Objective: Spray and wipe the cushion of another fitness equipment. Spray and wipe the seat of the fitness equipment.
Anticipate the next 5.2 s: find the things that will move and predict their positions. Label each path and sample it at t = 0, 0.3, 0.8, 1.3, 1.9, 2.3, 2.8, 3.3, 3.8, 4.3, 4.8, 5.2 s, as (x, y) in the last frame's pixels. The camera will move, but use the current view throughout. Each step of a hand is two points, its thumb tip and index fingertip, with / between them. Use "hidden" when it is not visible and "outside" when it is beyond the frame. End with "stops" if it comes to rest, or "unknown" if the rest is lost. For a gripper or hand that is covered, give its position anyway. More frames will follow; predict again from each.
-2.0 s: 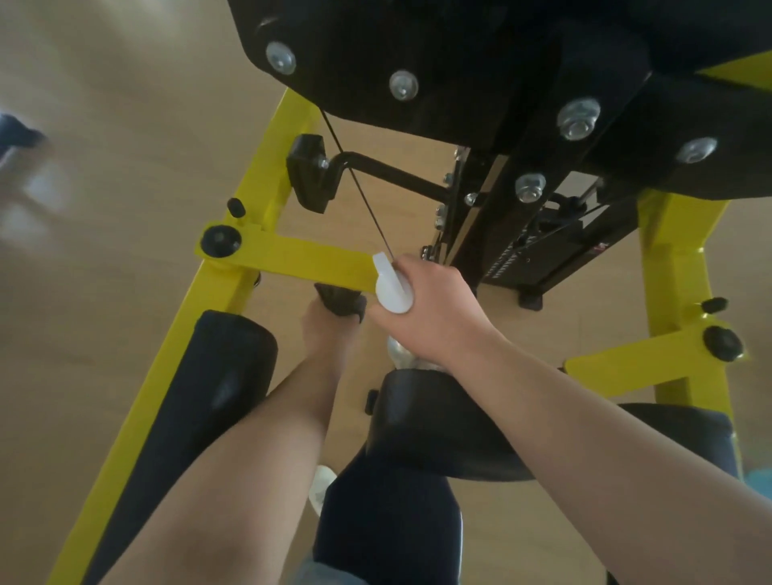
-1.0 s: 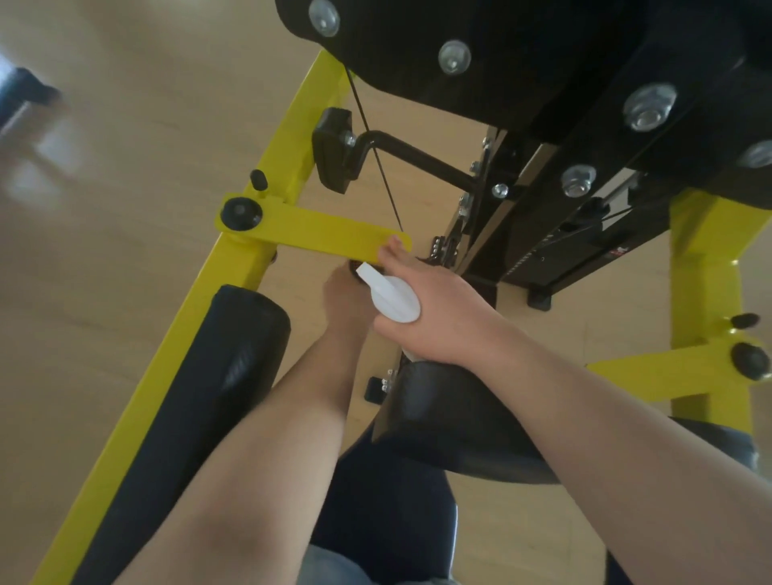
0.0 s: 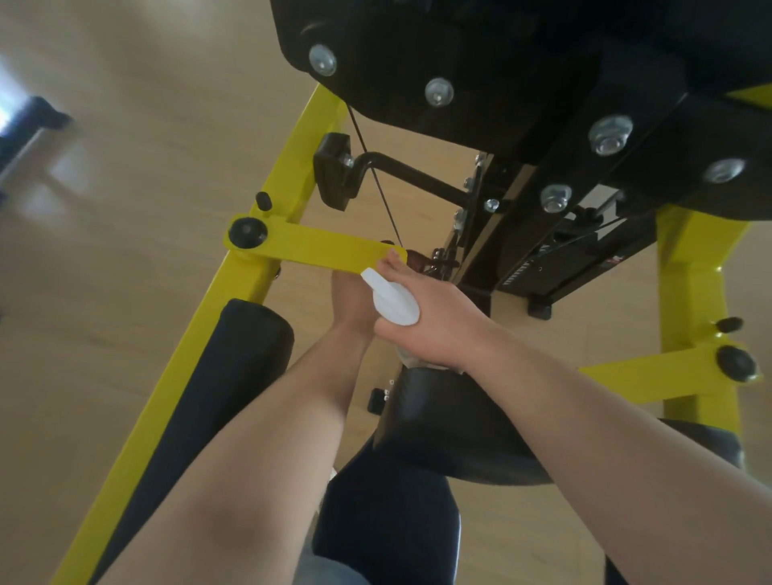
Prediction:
clear spray bottle with white nozzle: (404, 323) (407, 317) (418, 308) (452, 377) outside outside outside outside outside outside outside outside
dark red cloth: (410, 259) (360, 288) (359, 347) (339, 389) outside outside outside outside (322, 555) (311, 551) (342, 565) (430, 555)
left hand: (375, 264)/(378, 270) (368, 301)/(366, 301) (353, 332)/(370, 349) (325, 387)/(329, 358) outside/(314, 563) outside outside outside/(353, 557) (322, 545)/(324, 526) (314, 559)/(314, 528) (345, 579)/(348, 536) (412, 575)/(434, 549)
right hand: (374, 318)/(372, 259) (377, 312)/(379, 259) (394, 306)/(401, 285) (412, 378)/(431, 287) outside outside outside outside outside outside outside outside

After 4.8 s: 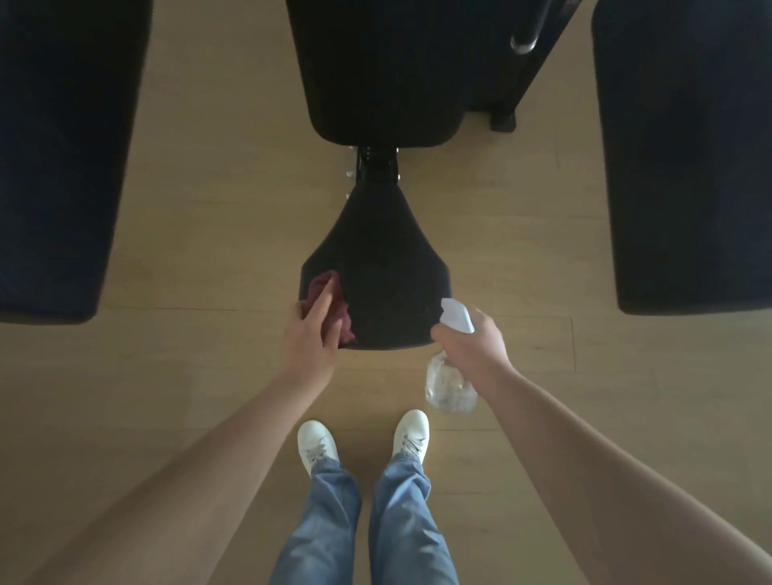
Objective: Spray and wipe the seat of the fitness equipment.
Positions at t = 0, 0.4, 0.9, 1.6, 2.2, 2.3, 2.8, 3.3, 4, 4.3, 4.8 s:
clear spray bottle with white nozzle: (452, 358) (449, 338) (459, 315) (430, 279) (424, 248) (421, 244) (395, 278) (382, 293) (466, 304) (488, 312) (497, 295)
dark red cloth: (328, 304) (426, 301) (423, 303) (407, 199) (393, 182) (388, 173) (336, 295) (348, 259) (444, 279) (440, 327) (443, 246)
left hand: (334, 315)/(327, 277) (412, 324)/(429, 294) (417, 323)/(435, 321) (404, 213)/(407, 191) (386, 192)/(391, 171) (384, 186)/(388, 168) (325, 333)/(336, 303) (334, 278)/(351, 253) (437, 295)/(451, 281) (426, 338)/(434, 341) (438, 248)/(443, 251)
right hand: (436, 327)/(447, 321) (441, 308)/(448, 310) (452, 290)/(454, 288) (422, 249)/(425, 247) (414, 220)/(419, 219) (411, 216)/(416, 216) (380, 246)/(385, 241) (368, 262)/(373, 257) (454, 274)/(456, 271) (479, 284)/(484, 279) (488, 269)/(493, 267)

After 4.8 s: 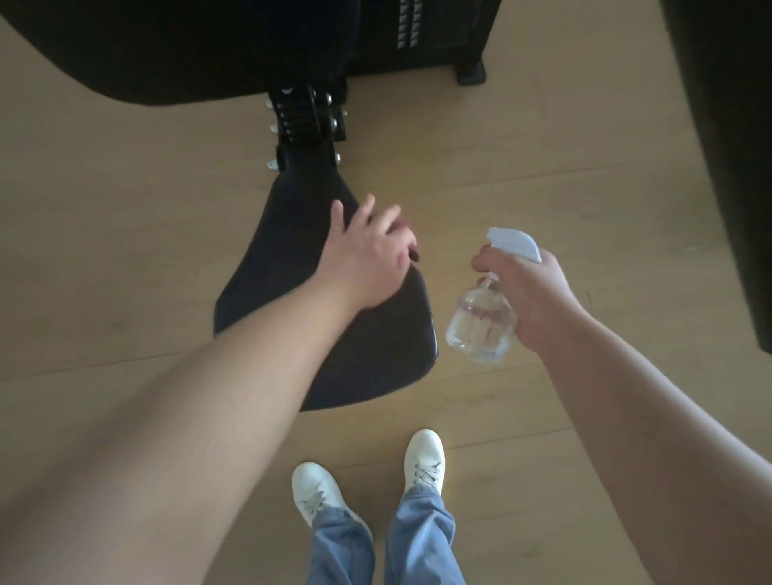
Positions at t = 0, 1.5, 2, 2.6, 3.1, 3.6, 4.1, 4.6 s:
clear spray bottle with white nozzle: (490, 298) (373, 257) (308, 319) (316, 356) (454, 335) (496, 374) (515, 373) (526, 381)
dark red cloth: (404, 239) hidden (212, 356) (274, 418) (402, 403) (426, 384) (436, 278) (423, 399)
left hand: (396, 243)/(406, 245) (244, 212)/(258, 235) (208, 358)/(224, 367) (249, 419)/(263, 391) (409, 410)/(422, 389) (379, 419)/(420, 367) (427, 299)/(419, 306) (386, 408)/(409, 400)
right hand: (471, 263)/(477, 258) (338, 225)/(347, 218) (264, 281)/(273, 267) (287, 307)/(299, 297) (422, 292)/(428, 282) (476, 328)/(481, 314) (499, 332)/(503, 322) (508, 334)/(514, 321)

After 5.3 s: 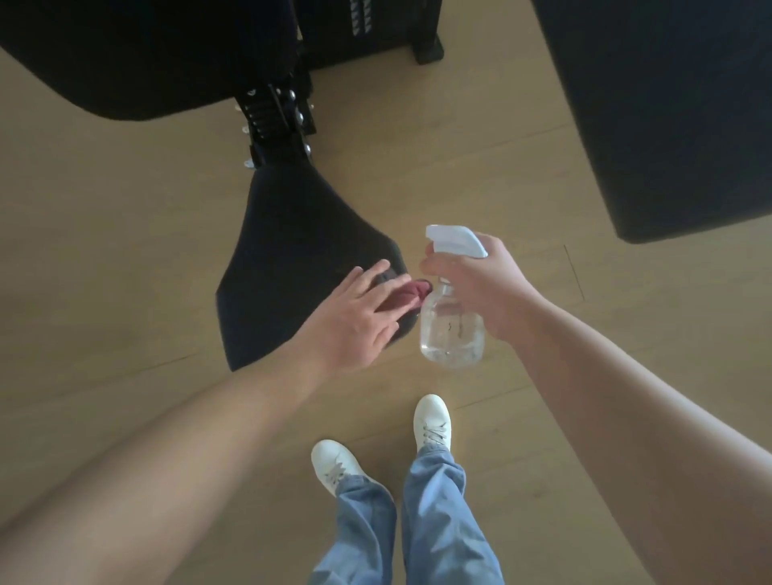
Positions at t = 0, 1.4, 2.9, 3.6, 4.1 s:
clear spray bottle with white nozzle: (452, 302) (358, 263) (340, 246) hidden hidden
dark red cloth: (407, 294) (269, 173) (239, 267) outside hidden
left hand: (390, 321)/(404, 298) (280, 203)/(278, 171) (265, 307)/(252, 220) unknown
right hand: (427, 267)/(427, 263) (325, 230)/(326, 221) (259, 155)/(276, 137) unknown

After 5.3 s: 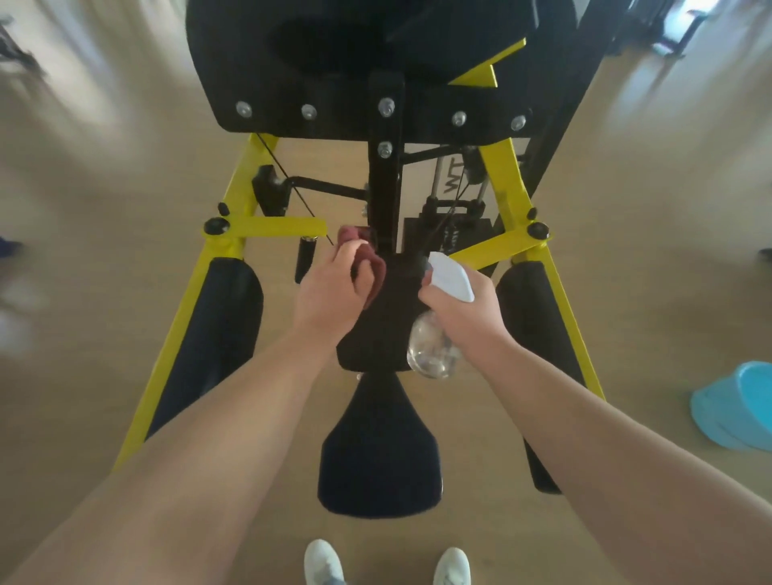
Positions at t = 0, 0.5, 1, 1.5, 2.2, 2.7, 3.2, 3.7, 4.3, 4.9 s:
clear spray bottle with white nozzle: (438, 320) (473, 332) (474, 348) (414, 358) (419, 382) (467, 390) (443, 379) (433, 350) (439, 370) (454, 373)
dark red cloth: (363, 263) (443, 245) (435, 245) (330, 285) (350, 366) (367, 360) (384, 354) (330, 304) (387, 327) (416, 308)
left hand: (365, 256)/(361, 248) (439, 258)/(430, 257) (437, 267)/(434, 244) (312, 285)/(320, 271) (348, 352)/(358, 341) unknown
right hand: (423, 288)/(428, 283) (459, 294)/(464, 294) (459, 314)/(463, 309) (396, 325)/(404, 320) (404, 356)/(412, 347) (454, 362)/(462, 351) (427, 349)/(433, 340) (415, 321)/(418, 311) (420, 338)/(430, 329) (440, 338)/(450, 332)

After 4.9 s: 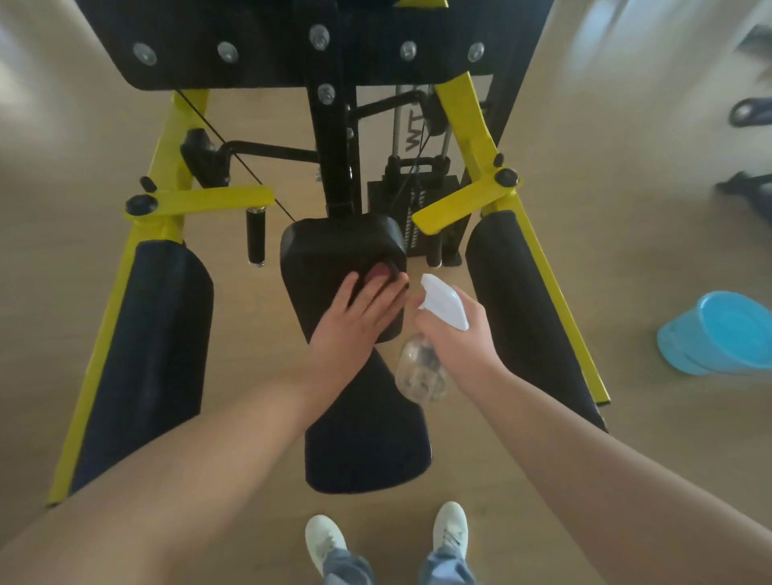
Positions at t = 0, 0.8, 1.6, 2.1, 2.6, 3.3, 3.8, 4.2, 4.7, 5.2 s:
clear spray bottle with white nozzle: (428, 343) (437, 408) (440, 395) (394, 393) (387, 388) (363, 382) (379, 419) (401, 429) (436, 426) (461, 418)
dark red cloth: (382, 276) (398, 317) (407, 257) (406, 319) (333, 284) (314, 289) (324, 332) (324, 348) (415, 340) (422, 282)
left hand: (371, 322)/(402, 281) (359, 351)/(404, 331) (386, 307)/(424, 270) (363, 354)/(406, 338) (333, 324)/(353, 287) (318, 292)/(288, 260) (343, 342)/(292, 323) (339, 349)/(314, 330) (410, 348)/(415, 335) (426, 300)/(420, 253)
right hand: (410, 307)/(421, 299) (430, 371)/(436, 365) (423, 357)/(433, 348) (383, 359)/(389, 347) (370, 353)/(384, 348) (352, 350)/(357, 343) (374, 383)/(377, 378) (399, 388)/(408, 385) (432, 385)/(449, 385) (450, 378)/(456, 371)

